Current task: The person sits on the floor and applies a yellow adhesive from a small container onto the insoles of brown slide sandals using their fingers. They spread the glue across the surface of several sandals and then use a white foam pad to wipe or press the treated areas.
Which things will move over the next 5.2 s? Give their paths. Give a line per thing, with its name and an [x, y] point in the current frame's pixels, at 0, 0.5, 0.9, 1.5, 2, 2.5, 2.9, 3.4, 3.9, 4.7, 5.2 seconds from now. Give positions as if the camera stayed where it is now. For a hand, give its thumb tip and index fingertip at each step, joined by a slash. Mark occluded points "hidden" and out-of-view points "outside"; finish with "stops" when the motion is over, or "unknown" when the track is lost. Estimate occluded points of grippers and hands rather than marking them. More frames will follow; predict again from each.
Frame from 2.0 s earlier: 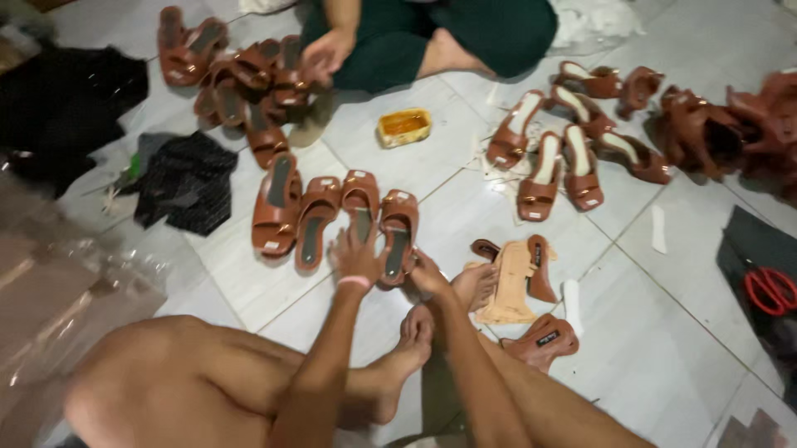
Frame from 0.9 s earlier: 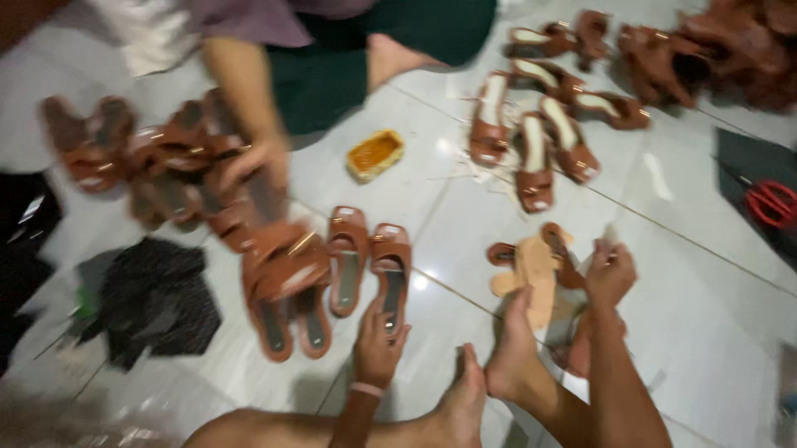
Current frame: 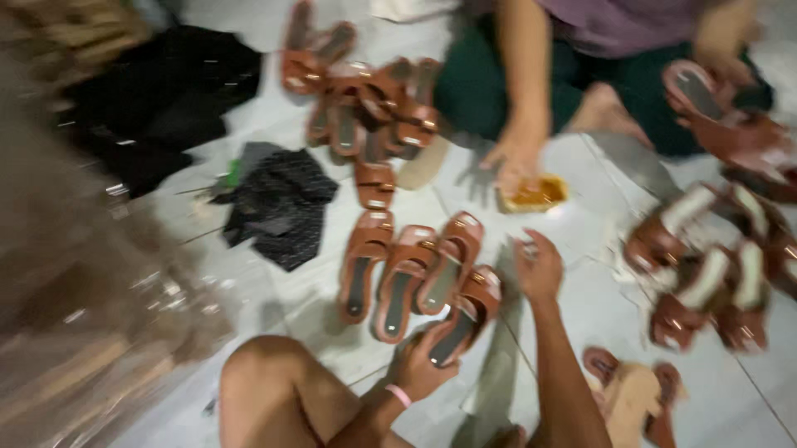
brown slide sandal: [466, 316] [475, 319] [465, 333] [461, 334] [457, 333] [464, 331] [463, 324] [546, 365] [567, 398] stops
left hand: [456, 362]/[447, 322] [472, 369]/[457, 322] [462, 361]/[457, 349] [455, 360]/[450, 347] [453, 361]/[448, 342] [459, 363]/[451, 348] [463, 350]/[468, 342] [491, 396]/[536, 380] outside/[548, 409] outside/[543, 409] outside/[537, 405]
right hand: [513, 232]/[525, 219] [516, 219]/[539, 201] [496, 220]/[532, 193] [493, 209]/[520, 193] [525, 214]/[547, 196] [679, 179]/[630, 168] outside outside/[576, 401] outside/[564, 382] [606, 438]/[556, 377] [602, 437]/[556, 382]

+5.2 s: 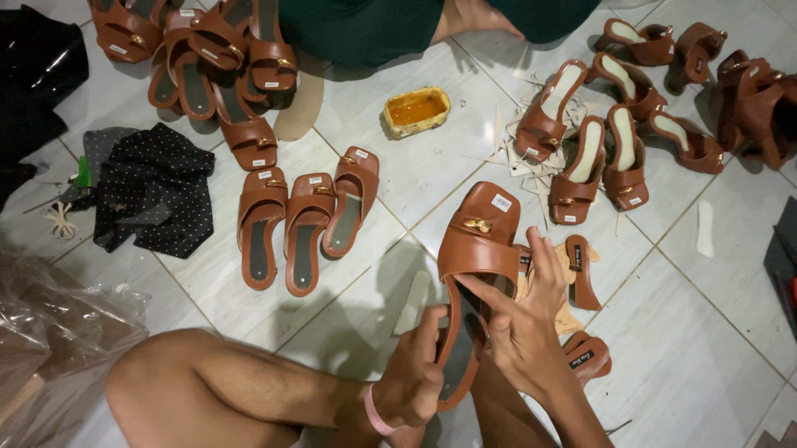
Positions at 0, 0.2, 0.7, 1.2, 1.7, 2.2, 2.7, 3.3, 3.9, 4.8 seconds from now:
brown slide sandal: [474, 291] [475, 293] [476, 291] [476, 290] [477, 289] [480, 290] [472, 286] [465, 270] [461, 263] [398, 237]
left hand: [442, 371]/[454, 306] [437, 365]/[455, 310] [437, 352]/[460, 317] [434, 357]/[457, 315] [443, 358]/[451, 315] [448, 362]/[456, 313] [435, 352]/[457, 308] [418, 337]/[452, 294] [411, 325]/[448, 281] [394, 267]/[380, 239]
right hand: [499, 311]/[464, 279] [501, 316]/[466, 287] [482, 312]/[464, 273] [493, 331]/[470, 282] [472, 326]/[458, 278] [476, 322]/[467, 274] [492, 339]/[464, 292] [474, 310]/[457, 269] [456, 311]/[454, 264] [448, 190]/[453, 134]

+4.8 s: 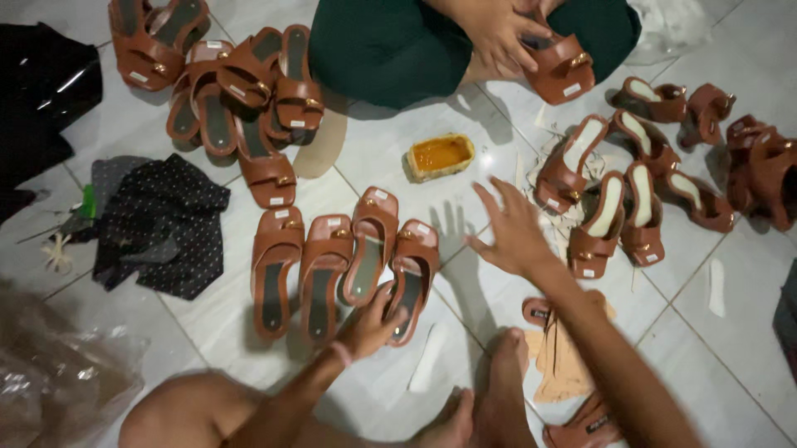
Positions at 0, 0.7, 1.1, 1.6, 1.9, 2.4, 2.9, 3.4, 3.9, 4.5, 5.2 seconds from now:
brown slide sandal: [411, 280] [408, 289] [410, 301] [410, 296] stops
small yellow glue container: [440, 157] [452, 215] [470, 227] stops
left hand: [406, 312]/[391, 280] [392, 336]/[378, 300] [405, 379]/[392, 302] [408, 376]/[396, 282] [399, 366]/[390, 287] [388, 373]/[371, 305] [403, 376]/[383, 297] [403, 368]/[383, 295] stops
right hand: [468, 239]/[476, 185] [485, 224]/[452, 189] [478, 259]/[474, 237] [471, 240]/[467, 237] [496, 246]/[486, 235] [500, 262]/[491, 248] [513, 323]/[515, 299] [431, 317]/[409, 308] [424, 312]/[411, 300] [422, 316]/[411, 301] [419, 306]/[410, 294]

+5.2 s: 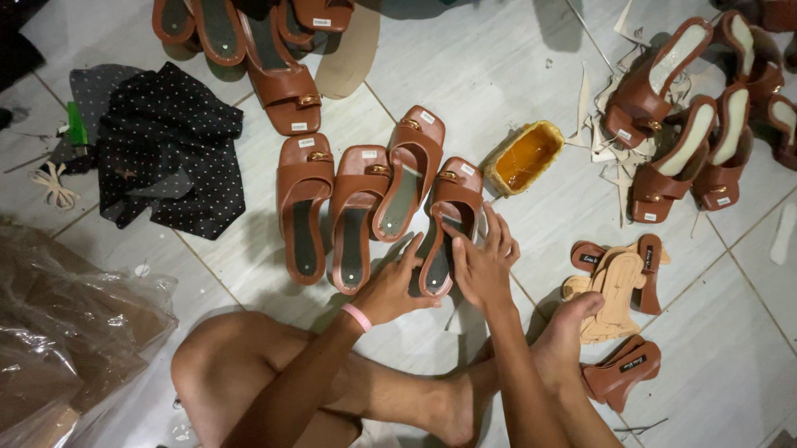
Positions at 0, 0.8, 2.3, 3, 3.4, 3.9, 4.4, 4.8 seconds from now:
left hand: [440, 307]/[418, 230] [437, 308]/[419, 230] [433, 299]/[419, 233] [435, 298]/[421, 230] [433, 296]/[418, 228] [421, 285]/[415, 226] stops
right hand: [457, 242]/[446, 228] [453, 273]/[439, 257] [539, 158]/[533, 147] [631, 187]/[637, 167] [562, 264]/[564, 238] [458, 278]/[431, 270] [446, 280]/[431, 264] [446, 278]/[432, 262]

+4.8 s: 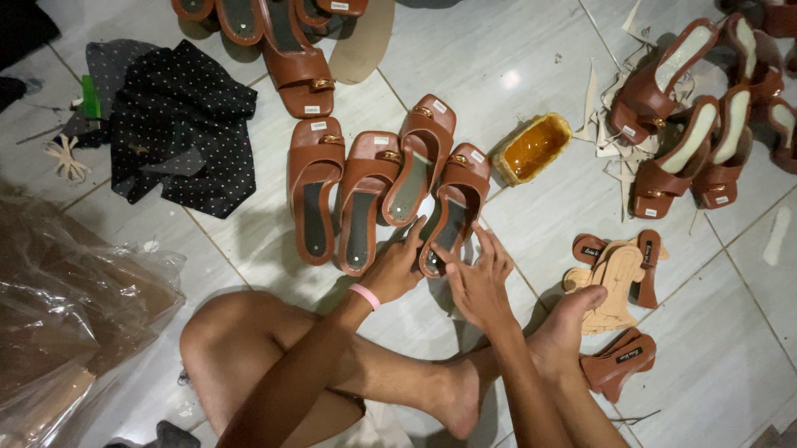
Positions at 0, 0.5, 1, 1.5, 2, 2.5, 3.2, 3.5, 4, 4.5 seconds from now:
brown slide sandal: [456, 210] [456, 212] [455, 210] [456, 211] [456, 211] [456, 213] [450, 284] [448, 284] stops
left hand: [421, 272]/[421, 212] [424, 273]/[420, 214] [423, 272]/[421, 213] [432, 283]/[421, 215] [439, 285]/[424, 214] [439, 281]/[439, 216] [420, 251]/[433, 212] [427, 248]/[433, 211] [427, 256]/[427, 205] [427, 254]/[425, 203]
right hand: [450, 265]/[436, 250] [453, 259]/[441, 243] [447, 275]/[432, 265] [452, 275]/[436, 264] [450, 280]/[437, 270] [472, 272]/[460, 254] [462, 277]/[478, 240] [468, 269]/[473, 241] [439, 254]/[444, 226] [444, 256]/[447, 229]

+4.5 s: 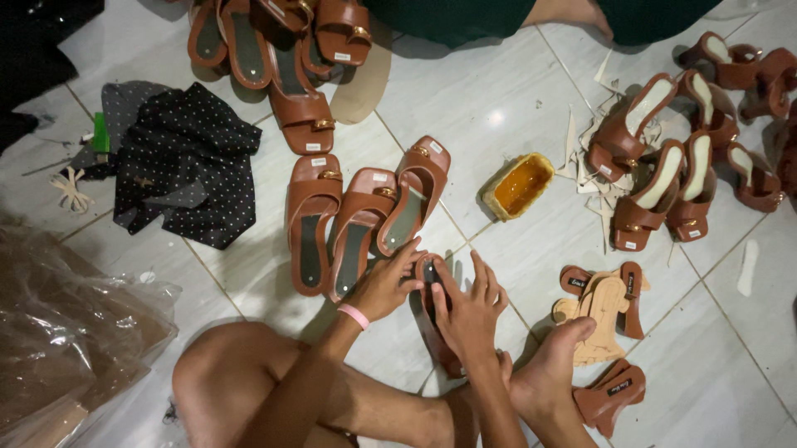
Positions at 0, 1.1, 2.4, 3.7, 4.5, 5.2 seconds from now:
brown slide sandal: [436, 315] [437, 315] [441, 316] [419, 307] stops
left hand: [420, 286]/[418, 237] [418, 286]/[417, 237] [419, 285]/[415, 237] [425, 271]/[419, 248] [423, 321]/[421, 261] [426, 322]/[416, 261]
right hand: [436, 288]/[439, 262] [433, 286]/[436, 260] [462, 298]/[471, 270] [545, 222]/[538, 208] [452, 276]/[448, 253] [452, 273]/[452, 249]

